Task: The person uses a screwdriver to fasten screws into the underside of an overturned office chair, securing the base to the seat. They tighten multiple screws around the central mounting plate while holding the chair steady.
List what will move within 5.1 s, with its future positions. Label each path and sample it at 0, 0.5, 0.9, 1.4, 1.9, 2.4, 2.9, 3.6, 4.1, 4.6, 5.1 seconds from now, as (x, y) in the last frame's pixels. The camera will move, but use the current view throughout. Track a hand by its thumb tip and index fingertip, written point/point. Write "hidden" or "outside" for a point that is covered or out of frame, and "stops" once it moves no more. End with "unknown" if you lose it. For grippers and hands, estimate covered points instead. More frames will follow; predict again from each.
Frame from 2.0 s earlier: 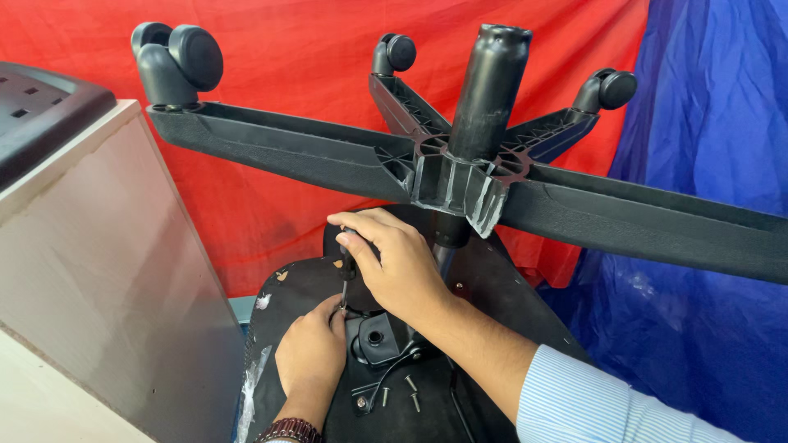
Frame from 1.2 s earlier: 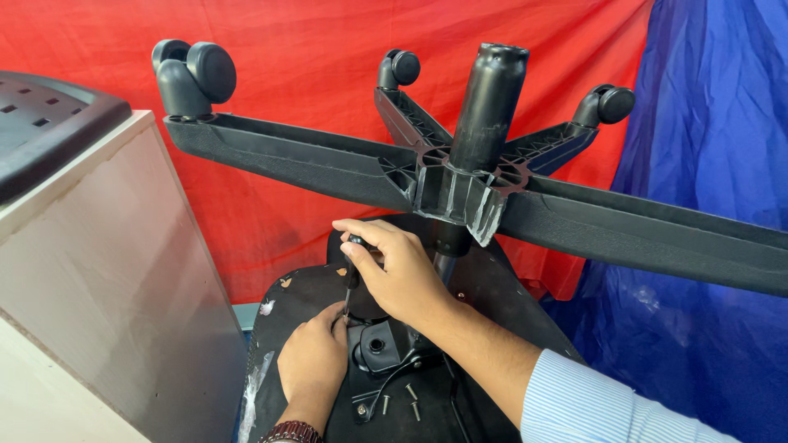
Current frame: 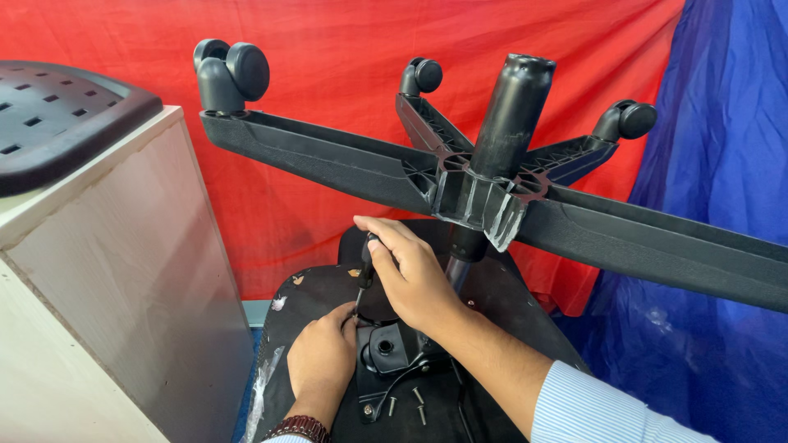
right hand: (367, 238)/(355, 213) (359, 248)/(352, 224) (360, 246)/(353, 224) (361, 251)/(354, 232) (353, 253)/(348, 235) (356, 256)/(352, 223) (361, 247)/(351, 214) (354, 249)/(358, 217) (364, 241)/(356, 210) (362, 249)/(353, 223) (352, 258)/(343, 232)

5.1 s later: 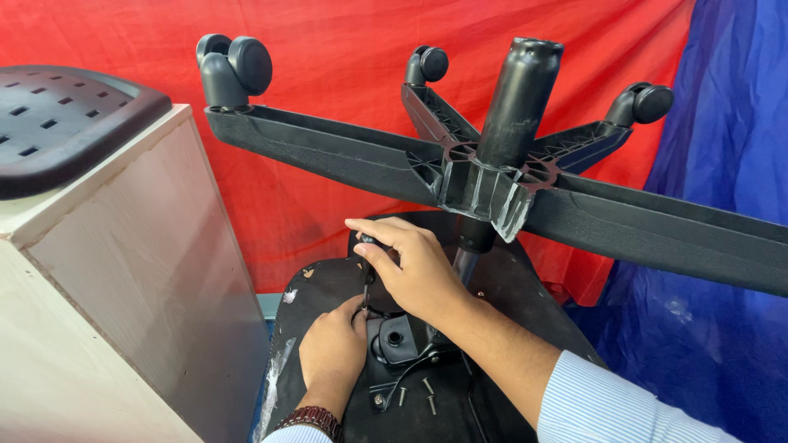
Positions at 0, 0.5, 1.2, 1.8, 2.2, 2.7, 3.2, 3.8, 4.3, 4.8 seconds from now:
right hand: (363, 249)/(354, 223) (365, 245)/(362, 227) (376, 227)/(364, 208) (372, 241)/(367, 229) (369, 244)/(365, 228) (367, 238)/(363, 214) (377, 231)/(364, 204) (367, 251)/(362, 229) (365, 254)/(362, 227) (361, 241)/(367, 208)

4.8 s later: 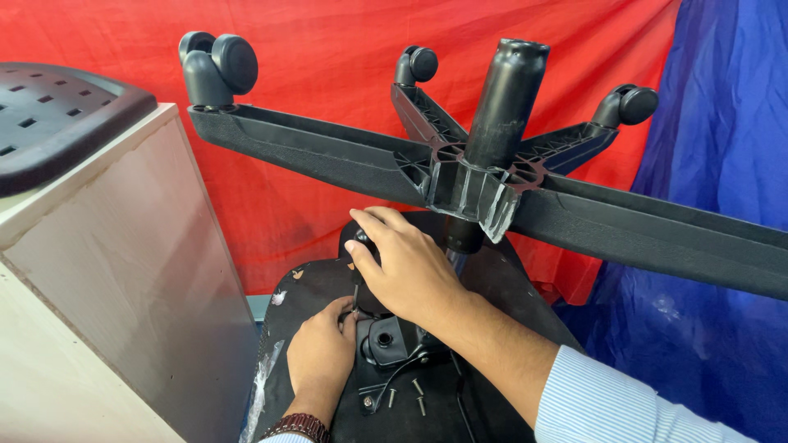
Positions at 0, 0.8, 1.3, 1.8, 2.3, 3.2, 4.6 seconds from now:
right hand: (349, 241)/(354, 208) (352, 252)/(353, 230) (352, 246)/(347, 236) (358, 244)/(347, 229) (354, 240)/(347, 210) (361, 232)/(349, 210) (351, 254)/(347, 228)

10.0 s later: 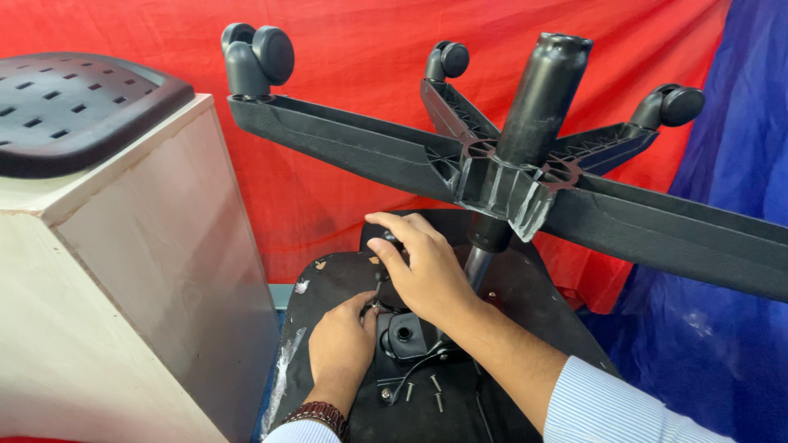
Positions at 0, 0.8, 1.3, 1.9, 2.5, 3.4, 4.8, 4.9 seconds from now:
left hand: (376, 309)/(375, 296) (376, 309)/(376, 294) (374, 309)/(374, 295) (372, 313)/(354, 279) (375, 311)/(370, 296) (373, 312)/(361, 283) (376, 312)/(372, 298) (376, 312)/(372, 299)
right hand: (379, 244)/(373, 222) (386, 246)/(374, 224) (384, 242)/(381, 214) (386, 232)/(381, 206) (381, 222)/(385, 196) (378, 233)/(372, 198) (380, 236)/(377, 211) (383, 231)/(372, 200)

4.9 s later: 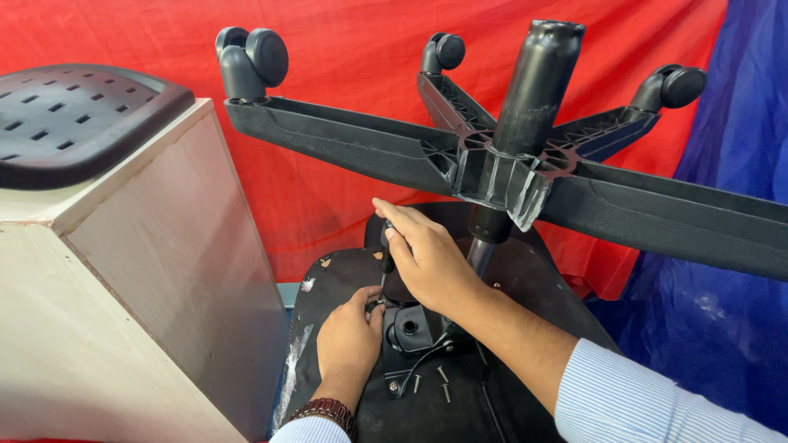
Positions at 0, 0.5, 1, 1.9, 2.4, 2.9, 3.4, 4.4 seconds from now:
right hand: (383, 227)/(371, 197) (376, 239)/(369, 212) (380, 245)/(377, 224) (380, 226)/(369, 208) (374, 224)/(370, 198) (377, 226)/(367, 196) (386, 239)/(382, 214) (385, 238)/(385, 221)

